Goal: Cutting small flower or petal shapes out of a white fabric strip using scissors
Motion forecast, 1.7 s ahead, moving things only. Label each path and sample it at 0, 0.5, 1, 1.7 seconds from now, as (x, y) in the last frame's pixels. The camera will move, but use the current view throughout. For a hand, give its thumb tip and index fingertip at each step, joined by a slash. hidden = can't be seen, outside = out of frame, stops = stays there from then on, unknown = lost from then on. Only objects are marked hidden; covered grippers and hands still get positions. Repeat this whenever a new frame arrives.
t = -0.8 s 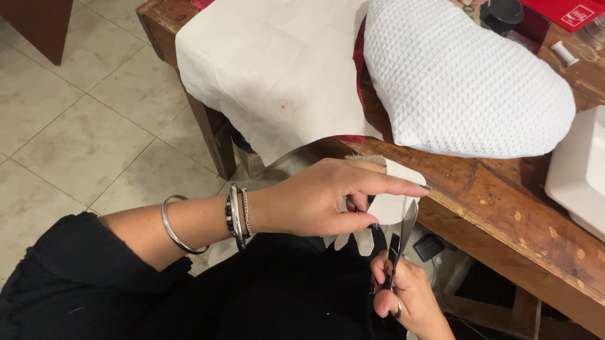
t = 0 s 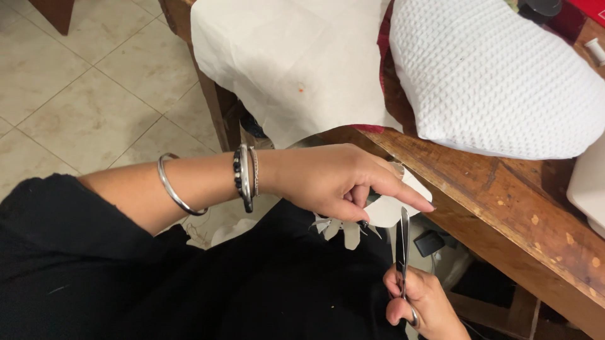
metal scissors: (403, 259) (402, 256) (395, 254) (384, 257)
white fabric strip with petal cutouts: (384, 210) (377, 222) (366, 227) (363, 227)
left hand: (363, 218)/(428, 210) (358, 224)/(423, 225) (350, 231)/(409, 232) (336, 228)/(423, 223)
right hand: (400, 309)/(399, 298) (405, 307)/(402, 295) (389, 300)/(397, 291) (386, 307)/(389, 284)

